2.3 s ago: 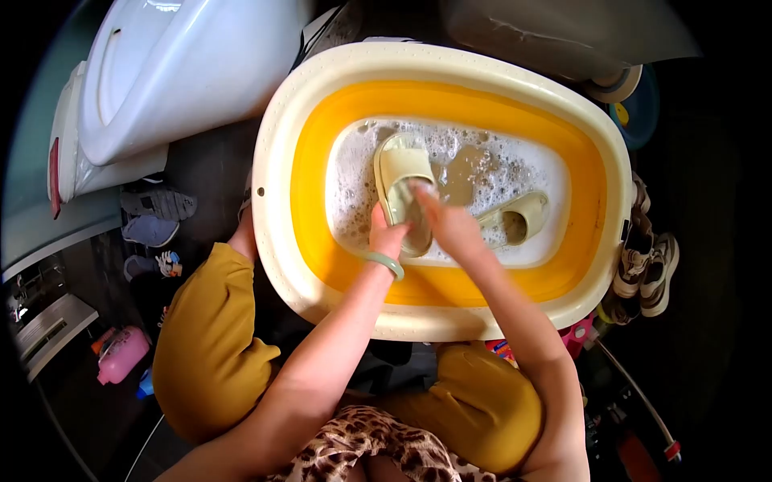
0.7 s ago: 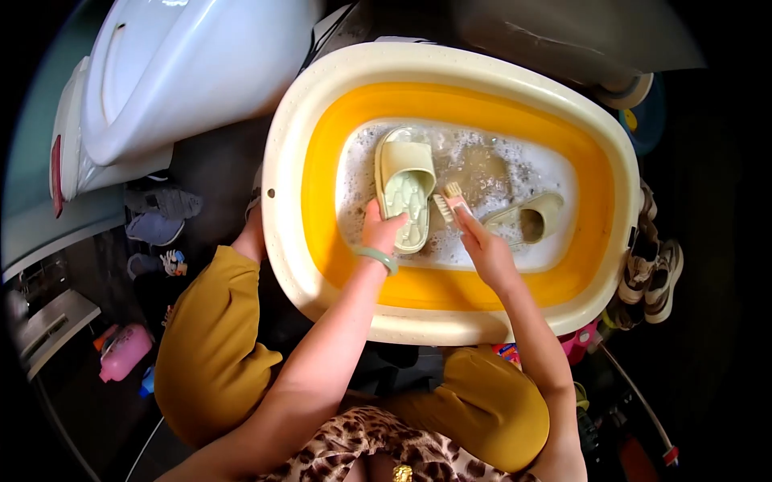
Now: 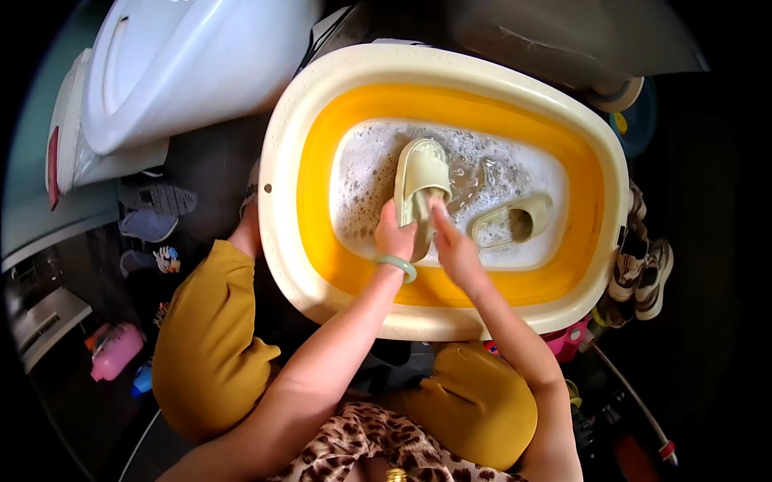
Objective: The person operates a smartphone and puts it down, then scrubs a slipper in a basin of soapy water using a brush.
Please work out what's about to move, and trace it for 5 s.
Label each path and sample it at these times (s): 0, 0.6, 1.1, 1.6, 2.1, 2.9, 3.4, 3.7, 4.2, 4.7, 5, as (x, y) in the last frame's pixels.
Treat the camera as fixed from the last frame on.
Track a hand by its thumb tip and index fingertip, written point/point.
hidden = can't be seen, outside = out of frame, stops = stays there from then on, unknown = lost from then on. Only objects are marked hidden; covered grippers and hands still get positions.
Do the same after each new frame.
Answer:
pale green slipper: (421, 193) (409, 188) (404, 187) (407, 183) (420, 180) (413, 191) (399, 186) (411, 183) (419, 194) (407, 192) (403, 193)
pink scrub brush: (434, 207) (443, 226) (463, 183) (487, 175) (450, 199) (431, 209) (459, 200) (440, 195) (447, 155) (471, 165) (465, 203)
left hand: (406, 205)/(392, 181) (387, 193)/(375, 175) (381, 194)/(365, 175) (374, 154)/(391, 158) (407, 142)/(419, 142) (386, 158)/(409, 157) (411, 163)/(408, 159) (399, 148)/(406, 155) (393, 145)/(406, 146) (393, 145)/(396, 148) (389, 150)/(395, 162)
right hand: (429, 210)/(426, 188) (451, 225)/(445, 200) (453, 193)/(454, 170) (477, 181)/(483, 159) (448, 211)/(448, 185) (429, 215)/(420, 192) (454, 210)/(454, 186) (435, 212)/(432, 185) (437, 174)/(434, 150) (458, 173)/(459, 151) (450, 219)/(446, 194)

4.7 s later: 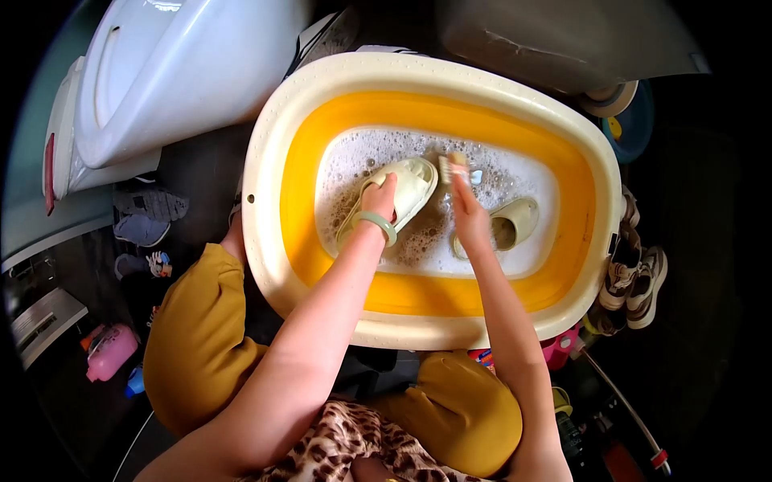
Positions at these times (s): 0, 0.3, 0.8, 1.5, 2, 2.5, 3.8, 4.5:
pale green slipper: (393, 200) (389, 202) (392, 195) (392, 196) (387, 196) (383, 195) (374, 199) (386, 203)
pink scrub brush: (457, 174) (450, 211) (421, 207) (435, 156) (437, 193) (413, 205) (467, 172) (436, 175)
right hand: (443, 181)/(445, 159) (435, 228)/(432, 202) (417, 219)/(415, 192) (431, 167)/(429, 146) (428, 211)/(430, 185) (407, 218)/(407, 191) (453, 184)/(455, 162) (425, 192)/(422, 168)

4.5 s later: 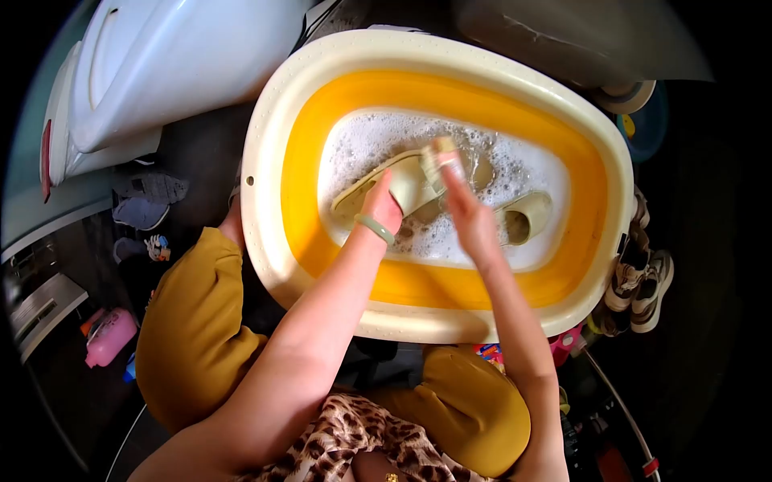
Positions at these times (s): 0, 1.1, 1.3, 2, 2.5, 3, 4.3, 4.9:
pale green slipper: (393, 189) (391, 186) (387, 186) (390, 190) (387, 188) (386, 186) (394, 166) (392, 188)
pink scrub brush: (446, 163) (465, 183) (443, 165) (476, 170) (463, 192) (460, 197) (448, 187) (419, 161)
left hand: (377, 148)/(392, 147) (414, 175)/(413, 160) (411, 176)/(414, 166) (409, 171)/(407, 159) (397, 156)/(397, 146) (391, 155)/(393, 144) (410, 152)/(395, 157) (378, 137)/(381, 142)
right hand: (435, 180)/(433, 155) (455, 201)/(449, 179) (441, 193)/(438, 170) (471, 175)/(471, 156) (451, 197)/(454, 175) (451, 195)/(452, 176) (449, 201)/(446, 178) (416, 185)/(412, 158)

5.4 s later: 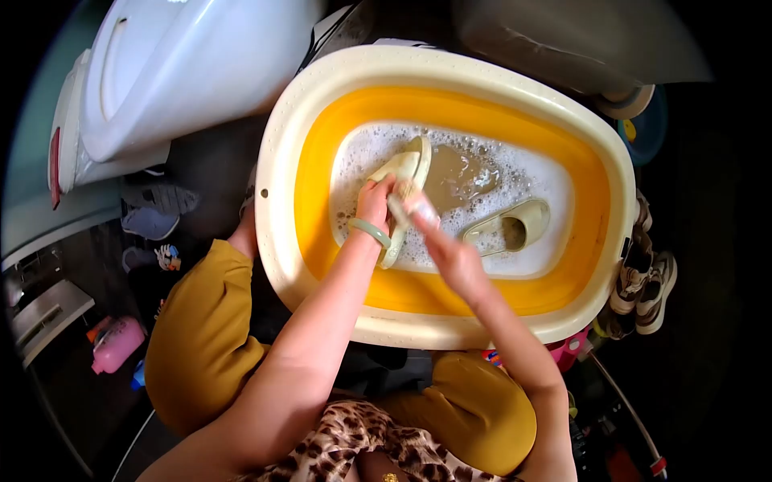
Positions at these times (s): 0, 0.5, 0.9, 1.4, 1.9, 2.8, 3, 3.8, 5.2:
pale green slipper: (401, 196) (398, 198) (411, 191) (411, 170) (401, 171) (408, 168) (413, 167) (404, 169) (396, 154)
pink scrub brush: (414, 206) (478, 167) (460, 190) (489, 221) (497, 200) (470, 187) (464, 186) (484, 188) (466, 197)
left hand: (381, 154)/(385, 157) (378, 157)/(382, 159) (386, 154)/(390, 156) (372, 145)/(384, 143) (364, 151)/(375, 149) (415, 173)/(385, 164) (431, 175)/(400, 163) (409, 144)/(417, 149) (350, 120)/(398, 122)
right hand: (419, 218)/(410, 192) (464, 174)/(465, 154) (452, 216)/(454, 188) (477, 249)/(475, 226) (490, 218)/(487, 197) (458, 197)/(464, 173) (454, 199)/(459, 174) (471, 208)/(475, 180) (468, 210)/(465, 185)

